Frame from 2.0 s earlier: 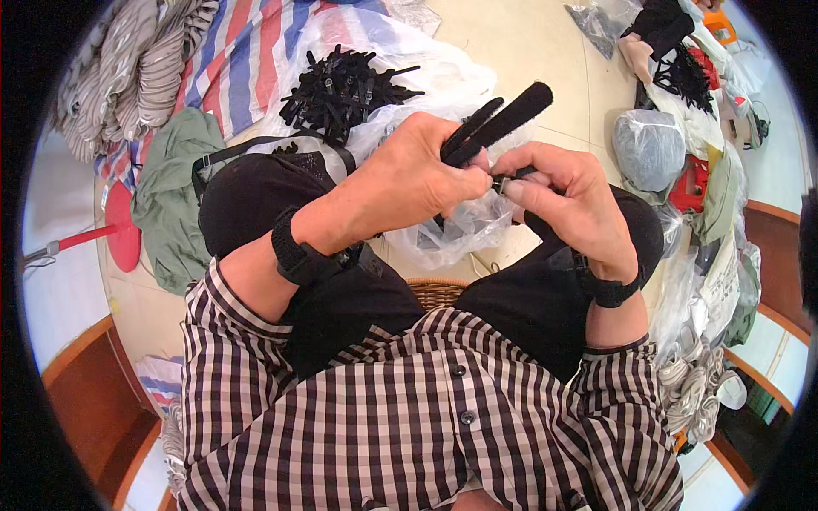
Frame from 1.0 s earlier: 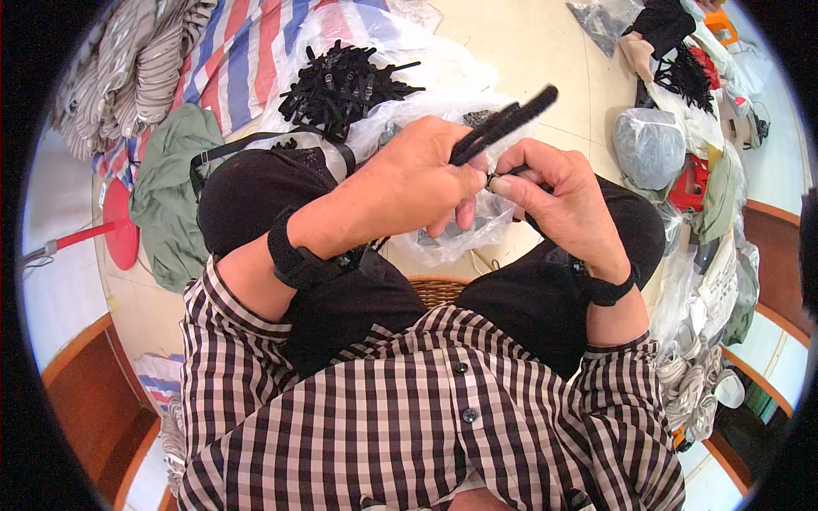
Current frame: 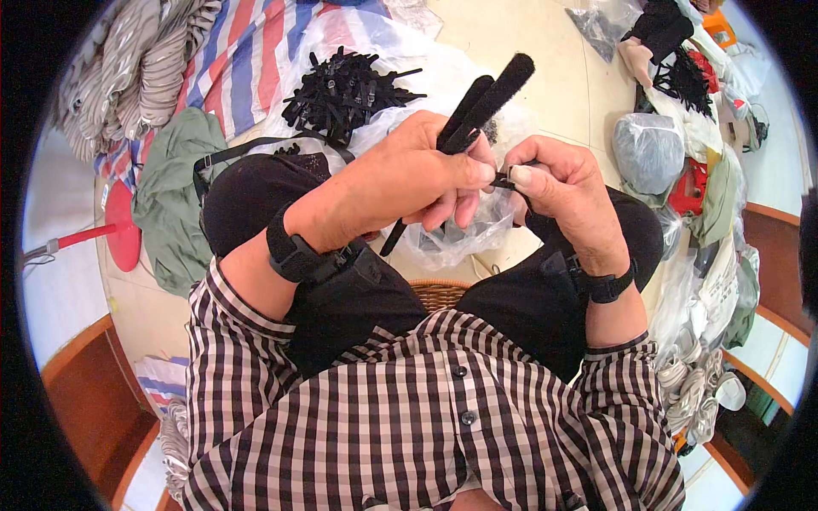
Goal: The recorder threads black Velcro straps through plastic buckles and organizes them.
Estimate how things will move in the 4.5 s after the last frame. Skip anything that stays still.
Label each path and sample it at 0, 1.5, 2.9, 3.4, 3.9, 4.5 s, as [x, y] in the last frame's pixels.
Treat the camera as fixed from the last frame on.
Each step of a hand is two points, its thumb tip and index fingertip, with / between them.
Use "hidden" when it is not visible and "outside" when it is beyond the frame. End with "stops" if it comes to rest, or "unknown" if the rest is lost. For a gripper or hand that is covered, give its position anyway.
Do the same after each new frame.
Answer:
bunch of black Velcro straps: [454, 141] [457, 149] [418, 104] [422, 106] [445, 118] [434, 113]
black Velcro strap with buckle: [501, 180] [506, 191] [482, 116] [497, 128] [509, 127] [488, 119]
left hand: [496, 170]/[487, 184] [497, 178]/[491, 191] [464, 120]/[471, 131] [475, 147]/[485, 146] [492, 143]/[492, 149] [482, 140]/[488, 132]
right hand: [511, 168]/[512, 180] [515, 196]/[513, 186] [560, 152]/[564, 135] [508, 153]/[507, 127] [516, 134]/[490, 119] [523, 117]/[496, 144]

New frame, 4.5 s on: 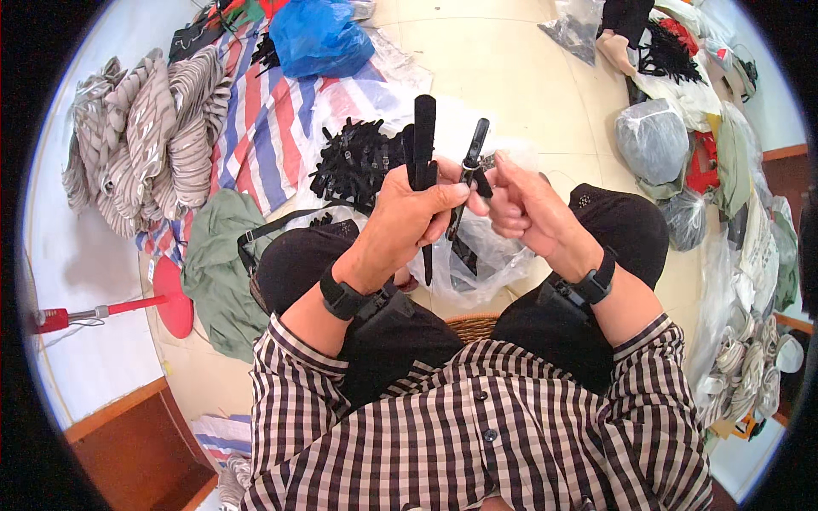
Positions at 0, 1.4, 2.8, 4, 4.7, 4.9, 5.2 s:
bunch of black Velcro straps: [422, 174] [440, 192] [438, 183] [441, 196] [426, 189] [428, 196] [433, 202]
black Velcro strap with buckle: [470, 166] [486, 181] [468, 174] [471, 179] [464, 181] [467, 182] [475, 187]
left hand: [465, 187]/[471, 177] [479, 202]/[487, 195] [461, 191]/[469, 184] [463, 194]/[468, 191] [460, 195]/[471, 200] stops
right hand: [502, 155]/[486, 184] [505, 149]/[508, 165] [490, 166]/[482, 174] [483, 165]/[469, 173] [479, 177]/[465, 172] [477, 188]/[472, 176] [487, 176]/[484, 175]

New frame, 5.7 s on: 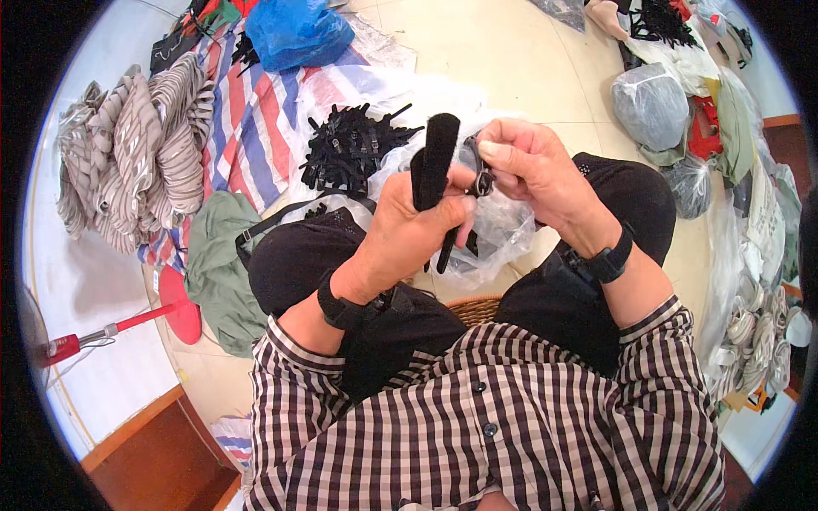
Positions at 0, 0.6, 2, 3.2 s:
bunch of black Velcro straps: [428, 189] [422, 162] [442, 178] [405, 182]
black Velcro strap with buckle: [481, 184] [465, 154] hidden hidden
left hand: [470, 199]/[478, 187] [466, 172]/[471, 178] [477, 178]/[493, 183] [450, 161]/[451, 168]
right hand: [481, 147]/[482, 160] [471, 159]/[465, 160] [460, 143]/[442, 171] [507, 137]/[484, 137]

